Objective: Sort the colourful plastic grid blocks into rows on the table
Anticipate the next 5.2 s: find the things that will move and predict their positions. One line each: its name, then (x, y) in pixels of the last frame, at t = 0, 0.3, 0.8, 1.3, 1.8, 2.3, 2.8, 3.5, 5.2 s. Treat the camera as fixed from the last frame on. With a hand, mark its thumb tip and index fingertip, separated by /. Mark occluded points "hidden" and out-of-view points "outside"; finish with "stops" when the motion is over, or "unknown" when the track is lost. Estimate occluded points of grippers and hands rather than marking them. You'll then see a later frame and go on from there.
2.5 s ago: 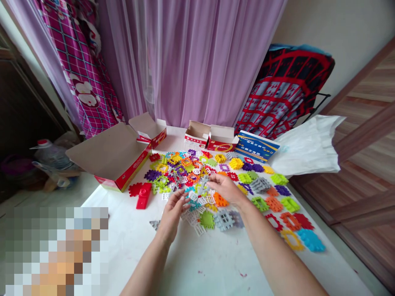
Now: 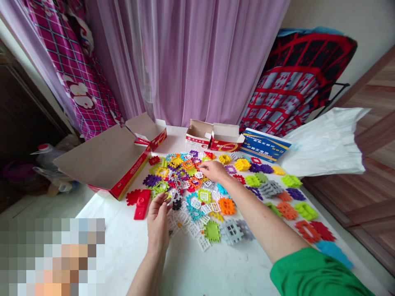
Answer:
purple square frame block: hidden hidden hidden (179, 179) (181, 195) (195, 212) (229, 190) (231, 166) (248, 157)
left hand: (167, 200)/(164, 195) (168, 199)/(164, 194) (168, 199)/(164, 194) (168, 198)/(164, 194) (173, 195)/(175, 194) (196, 209)/(190, 210) (197, 198)/(191, 194) (186, 201)/(180, 195) unknown
right hand: (201, 169)/(199, 171) (176, 196)/(175, 183) (193, 175)/(191, 178) (181, 180)/(181, 181) (188, 198)/(185, 196) (198, 220)/(194, 205) (235, 198)/(227, 183) (236, 171)/(230, 167) (258, 168)/(251, 163)

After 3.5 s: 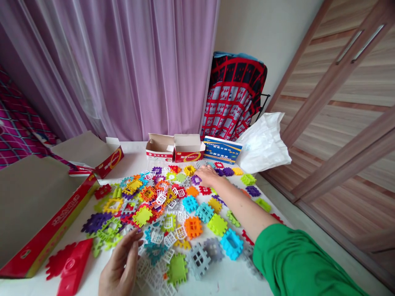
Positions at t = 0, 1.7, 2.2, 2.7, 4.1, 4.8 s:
purple square frame block: (196, 178) (212, 165) stops
orange square frame block: (147, 194) (147, 194) (147, 194) (147, 194) (155, 195) (175, 238)
right hand: (201, 183)/(196, 180) (222, 174)/(216, 170) (220, 177)/(213, 169) (220, 175)/(214, 169) (155, 192)/(154, 197) (182, 241)/(179, 226)

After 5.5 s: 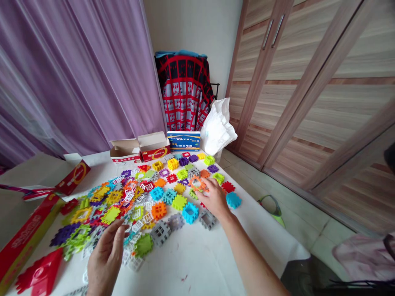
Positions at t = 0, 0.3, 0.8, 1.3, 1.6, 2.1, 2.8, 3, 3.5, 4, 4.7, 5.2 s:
orange square frame block: (197, 183) (215, 181) (212, 179) (211, 178) (211, 178) (220, 192) stops
orange square frame block: hidden hidden hidden hidden hidden hidden hidden hidden hidden (109, 206) (128, 199) (146, 194)
right hand: (196, 192)/(198, 179) (213, 187)/(212, 178) (210, 181)/(212, 173) (206, 179)/(209, 176) (207, 180)/(210, 177) (224, 197)/(223, 188) (223, 194)/(223, 187) (219, 191)/(217, 187) (165, 185)/(162, 183) (170, 177)/(167, 177) (162, 187)/(159, 185) (150, 202)/(152, 190)

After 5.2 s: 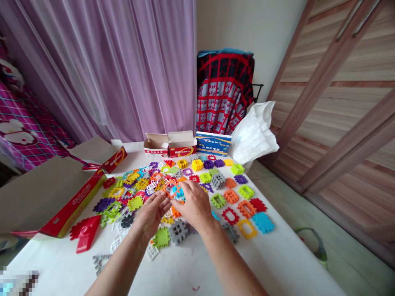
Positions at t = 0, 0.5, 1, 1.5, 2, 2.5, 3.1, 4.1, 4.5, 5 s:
orange square frame block: (175, 191) (207, 188) (250, 206) (248, 206) (233, 208) stops
yellow square frame block: hidden hidden hidden hidden hidden hidden (155, 185) (132, 217) (139, 210) (137, 206)
left hand: (166, 193)/(163, 193) (170, 194)/(169, 192) (136, 220)/(133, 214) (134, 222)/(131, 217) (134, 218)/(135, 212) (125, 216)/(126, 210) (125, 214)/(127, 208) (128, 214)/(132, 211) (133, 217)/(134, 217) (133, 218)/(135, 217)
right hand: (175, 198)/(177, 186) (208, 195)/(211, 183) (255, 213)/(255, 205) (254, 214)/(255, 206) (233, 201)/(230, 195) (164, 188)/(159, 186) (154, 186)/(155, 187) (141, 217)/(126, 212) (149, 208)/(147, 208) (141, 217)/(143, 202)

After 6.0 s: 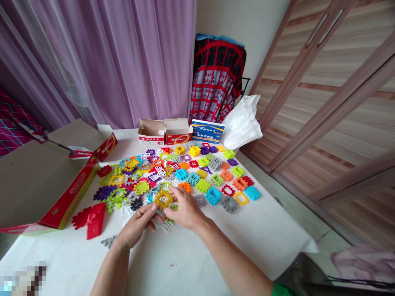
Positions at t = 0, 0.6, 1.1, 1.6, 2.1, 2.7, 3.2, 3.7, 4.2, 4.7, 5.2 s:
yellow square frame block: (164, 199) (222, 182) (218, 179) (240, 181) (236, 181) (234, 182) (249, 179) (244, 180) (237, 169) (220, 153) (218, 156)
left hand: (158, 206)/(163, 211) (140, 198)/(141, 194) (138, 198)/(138, 193) (139, 199)/(138, 193) (138, 200)/(140, 195) (143, 198)/(142, 194) (141, 197)/(142, 194) (140, 199)/(142, 195) (139, 200)/(141, 195) unknown
right hand: (166, 209)/(166, 188) (224, 190)/(229, 177) (223, 184)/(224, 172) (238, 186)/(246, 179) (235, 187)/(242, 178) (233, 187)/(240, 178) (248, 186)/(258, 181) (242, 186)/(251, 179) (236, 173)/(243, 163) (219, 157)/(222, 150) (224, 155)/(222, 152)

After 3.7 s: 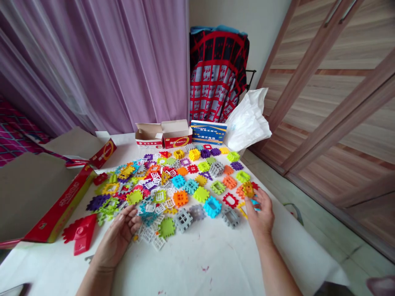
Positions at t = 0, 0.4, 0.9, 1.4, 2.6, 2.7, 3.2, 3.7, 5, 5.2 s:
yellow square frame block: (248, 189) (240, 175) (223, 156) (220, 160) (223, 151) stops
yellow solid square block: (127, 172) (127, 172) (127, 172) (127, 172) (127, 172) (127, 172) (137, 173) (148, 173) (159, 185) (159, 185)
right hand: (246, 197)/(257, 188) (238, 180)/(248, 169) (222, 160)/(225, 152) (226, 158)/(225, 155) (212, 162)/(210, 158) (212, 163)/(210, 158) (218, 159)/(216, 157) (215, 160)/(212, 157) (226, 156)/(222, 154) (226, 156)/(223, 154)

